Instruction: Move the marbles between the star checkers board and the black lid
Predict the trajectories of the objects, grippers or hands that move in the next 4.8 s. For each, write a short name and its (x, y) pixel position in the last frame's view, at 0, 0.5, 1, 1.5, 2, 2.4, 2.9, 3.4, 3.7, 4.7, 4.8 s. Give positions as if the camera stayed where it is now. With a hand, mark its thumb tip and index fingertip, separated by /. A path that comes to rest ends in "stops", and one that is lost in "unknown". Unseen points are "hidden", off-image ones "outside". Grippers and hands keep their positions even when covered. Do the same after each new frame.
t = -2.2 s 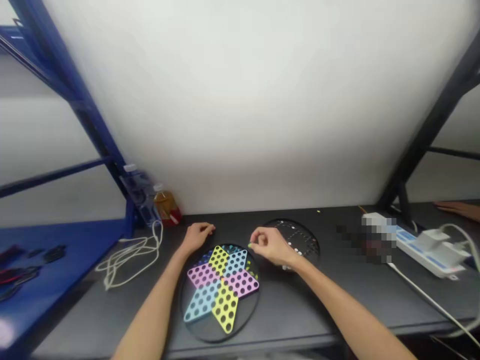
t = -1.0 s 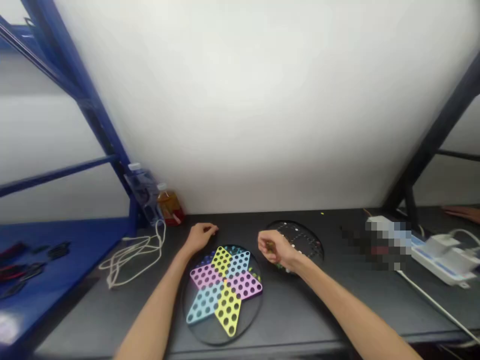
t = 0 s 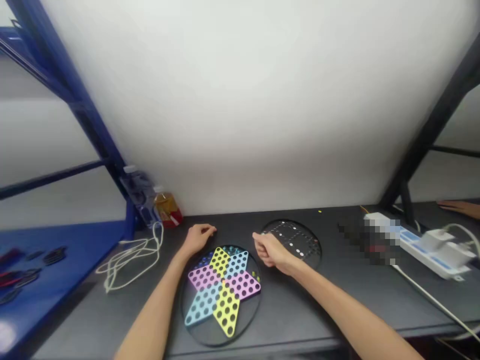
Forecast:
handful of yellow-green marbles: (264, 249) (263, 262) (262, 258) (265, 247) (264, 263) (265, 250) (286, 243) (285, 253) (285, 253) hidden hidden
left hand: (216, 228)/(216, 232) (215, 229)/(216, 232) (216, 229)/(217, 232) (216, 229)/(217, 232) (216, 229)/(217, 232) (216, 229)/(217, 231) (217, 229)/(218, 232) (213, 244)/(213, 242) (210, 253)/(211, 252) (234, 240)/(235, 240) (229, 234)/(229, 237)
right hand: (255, 233)/(263, 249) (255, 268)/(254, 269) (250, 262)/(250, 262) (253, 237)/(264, 253) (251, 265)/(254, 267) (255, 251)/(253, 255) (276, 233)/(284, 244) (277, 234)/(284, 244) (278, 232)/(284, 241) (260, 267)/(257, 267) (258, 265)/(257, 265)

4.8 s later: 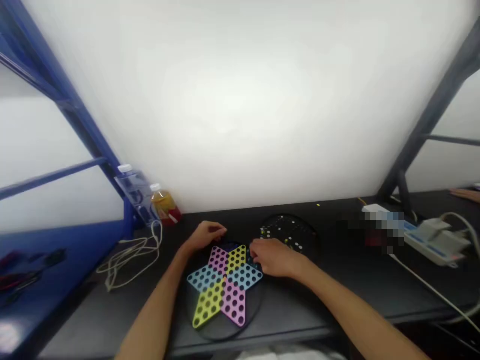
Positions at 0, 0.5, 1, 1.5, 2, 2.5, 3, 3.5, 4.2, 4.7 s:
handful of light blue marbles: (251, 259) (251, 259) (251, 259) (262, 247) (263, 251) (261, 249) (260, 243) (261, 250) (260, 253) (261, 247)
right hand: (258, 260)/(256, 260) (263, 227)/(264, 237) (273, 265)/(266, 260) (257, 237)/(256, 247) (252, 249)/(255, 254) (251, 254)/(254, 254) (253, 245)/(253, 247) (248, 251)/(253, 256) (246, 253)/(249, 255) (248, 242)/(255, 250)

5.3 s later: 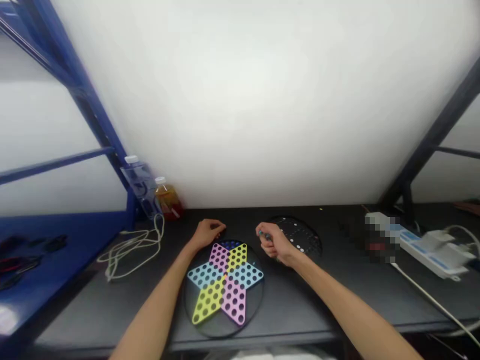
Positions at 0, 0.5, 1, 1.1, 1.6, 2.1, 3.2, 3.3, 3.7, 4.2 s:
handful of light blue marbles: (266, 238) (266, 251) (264, 260) (264, 260) (293, 221) (293, 237) (295, 251) (295, 251) hidden hidden
handful of dark blue marbles: (231, 244) (231, 244) (231, 244) (231, 244) (231, 244) (231, 244) (235, 245) (239, 248) (258, 261) (264, 257)
left hand: (226, 226)/(226, 229) (226, 226)/(226, 229) (225, 226)/(226, 229) (226, 226)/(226, 229) (227, 226)/(226, 228) (226, 226)/(225, 229) (216, 246)/(221, 245) (223, 242)/(227, 242) (245, 242)/(243, 244) (229, 224)/(227, 232)
right hand: (259, 229)/(258, 238) (257, 253)/(261, 258) (259, 265)/(255, 266) (259, 261)/(255, 260) (288, 209)/(288, 219) (279, 229)/(285, 236) (287, 222)/(289, 229) (280, 223)/(280, 228) (259, 257)/(257, 258) (264, 260)/(258, 257)

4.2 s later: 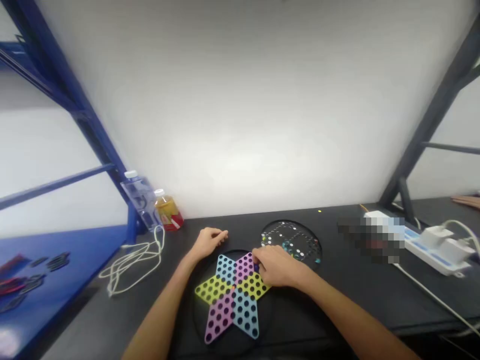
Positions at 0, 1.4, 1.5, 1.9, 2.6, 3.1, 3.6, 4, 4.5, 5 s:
handful of dark blue marbles: (264, 264) (264, 260) (264, 258) (268, 240) (267, 247) (268, 259) (269, 239) (271, 253) (268, 256) (272, 245)
right hand: (265, 267)/(258, 264) (258, 263)/(254, 260) (258, 262)/(256, 260) (266, 224)/(263, 239) (256, 243)/(258, 251) (263, 268)/(259, 270) (264, 230)/(266, 245) (261, 256)/(265, 265) (258, 264)/(256, 259) (259, 238)/(275, 251)

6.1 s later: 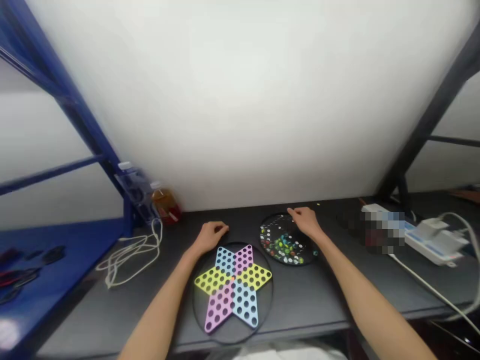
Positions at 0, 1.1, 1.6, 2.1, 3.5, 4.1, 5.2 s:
star checkers board: (233, 282) (233, 282) (232, 285) (230, 285) (218, 224) (224, 248) (227, 252)
handful of dark blue marbles: (300, 220) (295, 240) (293, 241) stops
left hand: (228, 227)/(229, 232) (228, 231)/(229, 234) (221, 249)/(220, 249) (201, 268)/(194, 279) (196, 203)/(196, 206) (210, 225)/(210, 228) (202, 225)/(201, 218)
right hand: (288, 208)/(293, 221) (285, 221)/(292, 232) (266, 227)/(271, 235) (257, 239)/(263, 248) (280, 212)/(279, 211) (286, 224)/(282, 221) (312, 218)/(306, 212)

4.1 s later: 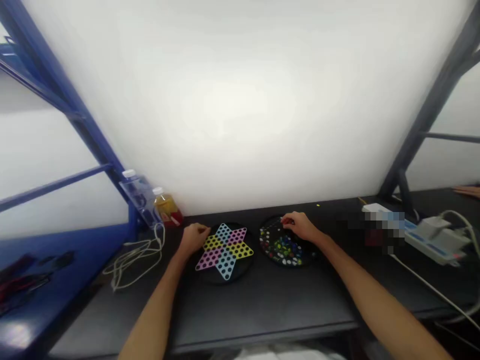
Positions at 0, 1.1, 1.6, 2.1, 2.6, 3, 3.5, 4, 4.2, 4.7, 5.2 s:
left hand: (210, 228)/(211, 231) (203, 229)/(203, 221) stops
right hand: (285, 225)/(281, 223) (312, 219)/(306, 214) (312, 219)/(307, 214) (313, 219)/(307, 214) (286, 228)/(284, 228) (258, 229)/(253, 230) (231, 247)/(228, 251) (234, 251)/(232, 255) (235, 256)/(230, 258) (298, 236)/(289, 234) (303, 212)/(297, 218)

